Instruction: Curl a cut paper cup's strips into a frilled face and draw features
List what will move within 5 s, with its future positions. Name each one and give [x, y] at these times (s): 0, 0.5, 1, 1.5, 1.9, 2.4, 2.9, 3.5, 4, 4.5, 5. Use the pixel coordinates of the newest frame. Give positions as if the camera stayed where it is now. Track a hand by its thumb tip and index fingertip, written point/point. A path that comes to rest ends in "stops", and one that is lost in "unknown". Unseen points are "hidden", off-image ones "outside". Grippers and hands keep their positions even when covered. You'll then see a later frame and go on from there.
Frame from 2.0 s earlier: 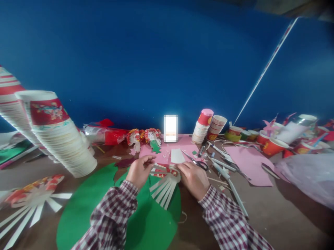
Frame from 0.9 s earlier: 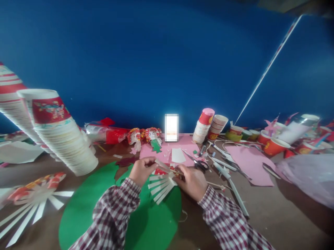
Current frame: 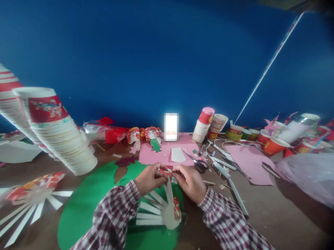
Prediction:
paper cup cut into strips: [167, 211] [168, 211] [168, 211] [169, 213] [166, 198] [165, 202] [165, 207] stops
thin wooden stick: [205, 182] [205, 177] [205, 176] [207, 185] [189, 179] [170, 172] [170, 174] [170, 175] [205, 184] stops
left hand: [169, 180]/[169, 173] [168, 180]/[167, 178] [169, 178]/[168, 178] [171, 180]/[170, 173] [167, 164]/[169, 169] [165, 165]/[168, 170] [171, 179]/[172, 179] [171, 181]/[171, 180] [169, 168]/[166, 184] [171, 173]/[166, 184] [171, 174]/[169, 182]
right hand: [175, 174]/[173, 173] [174, 177]/[173, 177] [173, 178]/[174, 177] [172, 179]/[171, 180] [177, 171]/[175, 173] [176, 174]/[173, 175] [175, 176]/[172, 175] stops

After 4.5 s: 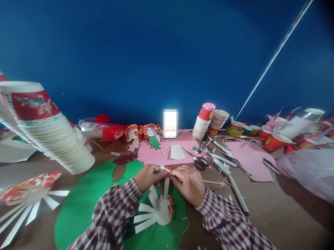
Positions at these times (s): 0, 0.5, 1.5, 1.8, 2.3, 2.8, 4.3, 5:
left hand: [170, 172]/[165, 183] [170, 172]/[168, 180] [171, 178]/[171, 179] [168, 181]/[168, 181] [171, 176]/[168, 182] [170, 178]/[170, 177] [170, 173]/[167, 184] [168, 174]/[165, 183]

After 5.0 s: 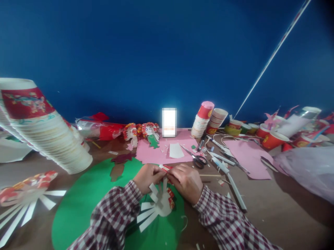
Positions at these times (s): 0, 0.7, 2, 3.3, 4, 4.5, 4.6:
paper cup cut into strips: [161, 201] [161, 200] [162, 198] [162, 196] [160, 193] [162, 192] [162, 191]
thin wooden stick: [201, 175] [201, 177] [201, 179] [201, 182] [200, 181] [202, 179] [202, 178]
left hand: [167, 172]/[164, 181] [167, 177]/[166, 178] [166, 177]/[164, 186] [163, 182]/[163, 181] [162, 181]/[164, 179] [167, 177]/[168, 179] [166, 176]/[167, 178]

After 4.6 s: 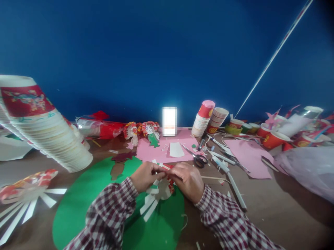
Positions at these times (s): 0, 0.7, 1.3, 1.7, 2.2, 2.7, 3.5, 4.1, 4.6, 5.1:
thin wooden stick: [202, 177] [202, 178] [202, 179] [202, 180] [203, 171] [202, 166] [204, 181] [202, 177] [202, 179] [202, 175]
left hand: [166, 174]/[168, 177] [165, 176]/[166, 179] [166, 179]/[166, 177] [165, 179]/[169, 177] [165, 175]/[165, 174] [165, 172]/[165, 171] [167, 179]/[167, 169] [167, 178]/[166, 176] [168, 180]/[175, 172] [161, 184]/[169, 168]
right hand: [170, 174]/[167, 175] [169, 175]/[167, 173] [171, 177]/[168, 177] [171, 178]/[167, 172] [172, 171]/[172, 167] [173, 173]/[170, 167] [170, 176]/[167, 176] [170, 177]/[170, 179] [170, 177]/[168, 175] [171, 173]/[173, 175]

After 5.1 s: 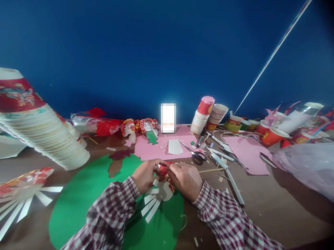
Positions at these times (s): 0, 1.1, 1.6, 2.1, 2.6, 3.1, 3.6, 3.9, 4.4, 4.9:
paper cup cut into strips: [163, 189] [162, 180] [165, 182] [167, 181] [161, 179] [159, 179] [159, 178] [162, 178] stops
thin wooden stick: [200, 172] [185, 149] [190, 154] [195, 158] [196, 161] [197, 167] [197, 166] [197, 166] [196, 164] [196, 162]
left hand: [159, 181]/[168, 165] [163, 169]/[159, 158] [166, 172]/[163, 160] [166, 172]/[164, 161] [163, 171]/[164, 161] [158, 173]/[163, 160] [158, 171]/[161, 157] [161, 171]/[163, 156] stops
right hand: [170, 170]/[171, 172] [167, 173]/[172, 162] [169, 171]/[172, 159] [172, 165]/[172, 159] [168, 169]/[167, 159] [169, 168]/[166, 155] [170, 168]/[168, 153] stops

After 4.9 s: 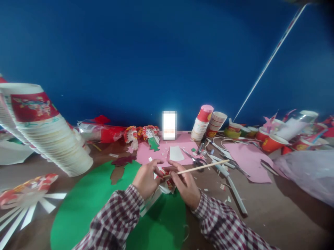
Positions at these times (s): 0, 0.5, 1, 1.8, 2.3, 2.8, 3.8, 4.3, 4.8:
paper cup cut into strips: [164, 185] [164, 185] [164, 184] [167, 183] [174, 176] [172, 176] [167, 188] stops
thin wooden stick: [197, 169] [195, 166] [194, 165] [196, 162] [200, 160] [202, 159] [190, 162] [183, 167] [184, 166]
left hand: [163, 177]/[164, 162] [163, 178]/[165, 162] [165, 177]/[166, 162] [161, 163]/[157, 154] [167, 172]/[162, 152] [162, 166]/[164, 164] [163, 170]/[165, 167] stops
right hand: [173, 172]/[170, 159] [171, 173]/[169, 160] [172, 173]/[169, 161] [176, 167]/[174, 169] [187, 158]/[183, 160] [195, 155]/[185, 158] [182, 163]/[180, 155] [177, 178]/[175, 161] [178, 174]/[176, 163]

